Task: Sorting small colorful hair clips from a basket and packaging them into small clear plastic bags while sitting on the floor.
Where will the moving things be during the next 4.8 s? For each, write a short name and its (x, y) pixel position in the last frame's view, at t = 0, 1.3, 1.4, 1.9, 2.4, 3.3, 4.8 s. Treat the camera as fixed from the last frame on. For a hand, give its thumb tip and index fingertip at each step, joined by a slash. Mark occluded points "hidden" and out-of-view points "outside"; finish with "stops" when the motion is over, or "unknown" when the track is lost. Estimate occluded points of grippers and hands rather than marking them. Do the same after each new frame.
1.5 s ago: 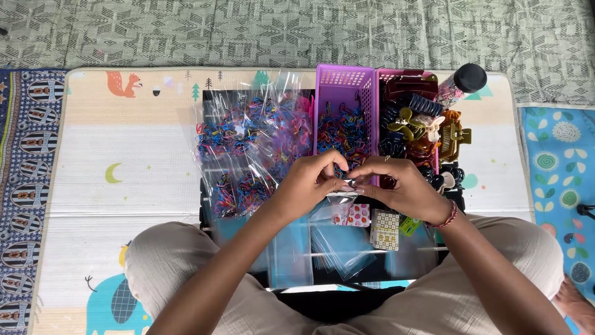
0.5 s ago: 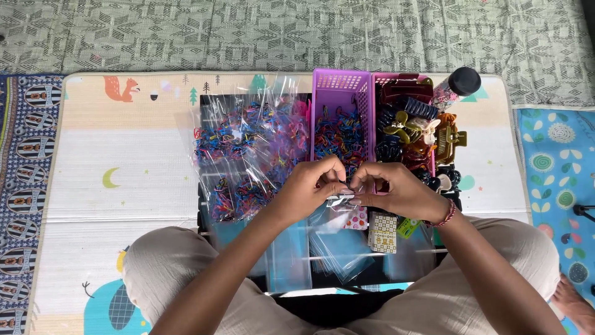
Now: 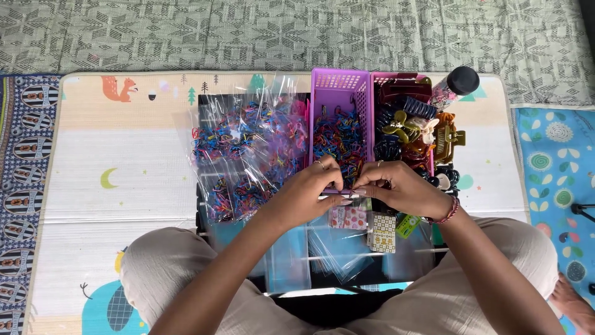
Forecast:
small clear plastic bag: (348, 203) (351, 208) (349, 207) (346, 205) (344, 203) (345, 193) (345, 222)
pinch of blue hair bands: hidden hidden (362, 139) (355, 137) (349, 153) (343, 166) hidden
left hand: (343, 199)/(336, 190) (343, 198)/(336, 201) (341, 194)/(333, 197) (338, 189)/(333, 193) (338, 189)/(335, 189) (334, 183)/(329, 185) (342, 208)/(332, 211)
right hand: (358, 191)/(357, 194) (360, 144)/(361, 139) (359, 143)/(361, 140) (359, 142)/(367, 139) (351, 154)/(357, 146) (350, 166)/(353, 161) (341, 155)/(346, 153)

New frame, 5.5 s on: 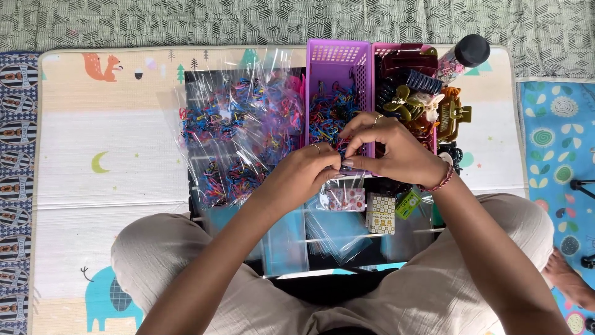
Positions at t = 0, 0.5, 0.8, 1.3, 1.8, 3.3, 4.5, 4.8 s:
left hand: (337, 169)/(331, 173) (341, 186)/(331, 189) (338, 184)/(328, 187) (334, 176)/(324, 180) (335, 173)/(332, 175) (335, 181)/(333, 183) (337, 173)/(341, 170) (336, 171)/(336, 171)
right hand: (345, 162)/(348, 160) (335, 139)/(334, 123) (342, 136)/(346, 129) (346, 131)/(347, 128) (348, 150)/(351, 150) (355, 144)/(361, 134) (352, 138)/(359, 146) (358, 126)/(344, 150)

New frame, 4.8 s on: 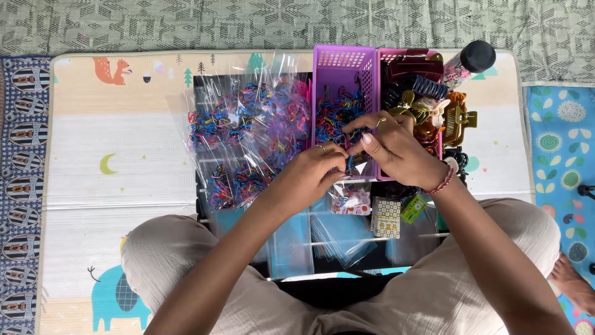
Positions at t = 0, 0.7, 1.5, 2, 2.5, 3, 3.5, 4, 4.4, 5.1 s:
small clear plastic bag: (351, 186) (349, 198) (344, 199) (347, 198) (346, 198) (345, 206) (345, 208) (346, 194) (344, 194) (340, 200)
left hand: (342, 175)/(341, 174) (345, 191)/(340, 192) (340, 184)/(334, 185) (341, 184)/(341, 184) (340, 186)/(342, 185) (342, 188)/(342, 189) (342, 190)/(341, 192) (338, 180)/(339, 183) (337, 177)/(336, 178) (337, 183)/(336, 185)
right hand: (363, 131)/(349, 154) (345, 141)/(352, 130) (352, 142)/(359, 140) (350, 176)/(349, 178) (356, 169)/(356, 166) (348, 158)/(353, 148) (346, 154)/(353, 152) (347, 154)/(347, 154) (345, 164)/(345, 171) (358, 152)/(362, 148)

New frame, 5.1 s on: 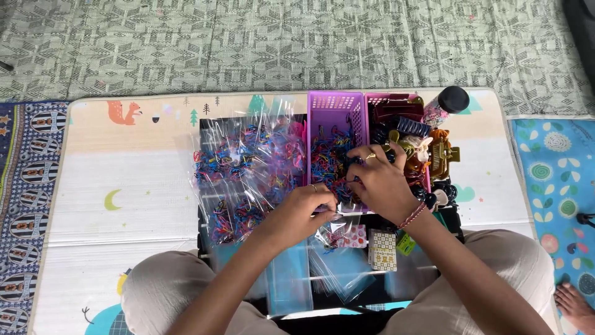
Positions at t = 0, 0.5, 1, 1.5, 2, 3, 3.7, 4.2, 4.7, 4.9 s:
small clear plastic bag: (335, 230) (339, 221) (337, 223) (337, 228) (336, 226) (341, 206) (333, 193) (336, 198) (330, 254) (334, 229)
left hand: (331, 214)/(330, 215) (333, 212)/(333, 213) (333, 209)/(333, 210) (333, 212)/(332, 213) (334, 212)/(333, 212) (336, 200)/(334, 200) (327, 181)/(326, 185) (321, 187)/(317, 192) (346, 239)/(341, 240) (334, 217)/(331, 220)
right hand: (351, 184)/(355, 179) (347, 188)/(352, 184) (353, 184)/(355, 185) (354, 184)/(355, 178) (349, 182)/(354, 178) (351, 178)/(361, 180) (338, 206)/(338, 194) (349, 170)/(350, 176) (344, 188)/(353, 183) (348, 185)/(357, 182)

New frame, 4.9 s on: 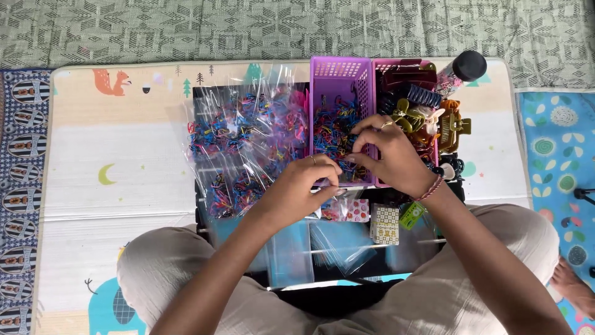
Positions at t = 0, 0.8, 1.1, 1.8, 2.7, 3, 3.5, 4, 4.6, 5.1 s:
small clear plastic bag: (335, 202) (325, 212) (323, 214) (336, 197) (338, 177) (342, 174) (362, 228) (364, 234) (371, 241) (353, 207)
left hand: (335, 190)/(331, 193) (336, 197)/(334, 198) (334, 200)/(331, 202) (338, 180)/(336, 180) (339, 168)/(341, 156) (348, 200)/(352, 175) (357, 240)/(364, 229) (361, 246)/(369, 236) (371, 263)/(379, 242) (365, 232)/(361, 215)
right hand: (349, 156)/(358, 153) (349, 151)/(354, 149) (350, 163)/(356, 155) (354, 149)/(358, 148) (352, 166)/(349, 165) (365, 155)/(361, 156) (350, 156)/(349, 142) (343, 157)/(346, 145) (333, 170)/(337, 163) (347, 150)/(350, 148)

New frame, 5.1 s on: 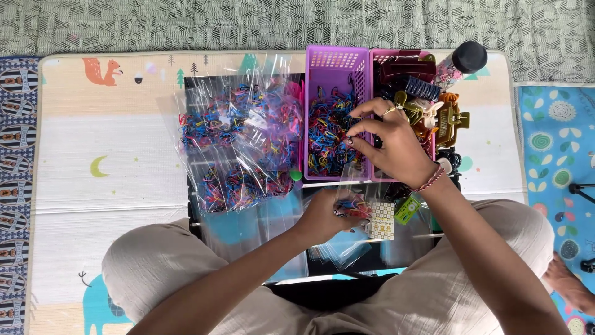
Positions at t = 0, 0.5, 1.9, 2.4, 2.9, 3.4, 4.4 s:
small clear plastic bag: (353, 198) (354, 196) (361, 217) (358, 206) (349, 191) (349, 190) (361, 207)
pinch of blue and yellow hair bands: hidden hidden hidden (344, 128) (354, 156) (348, 170) hidden
left hand: (364, 224)/(361, 207) (362, 220)/(360, 203) (366, 230)/(370, 217) (362, 226)/(363, 207) (356, 213)/(356, 195) (353, 211)/(350, 192) (362, 223)/(364, 210)
right hand: (349, 140)/(353, 139) (358, 138)/(358, 135) (343, 141)/(342, 135) (351, 132)/(349, 133) (364, 161)/(366, 165) (366, 162)/(356, 165) (343, 151)/(350, 142)

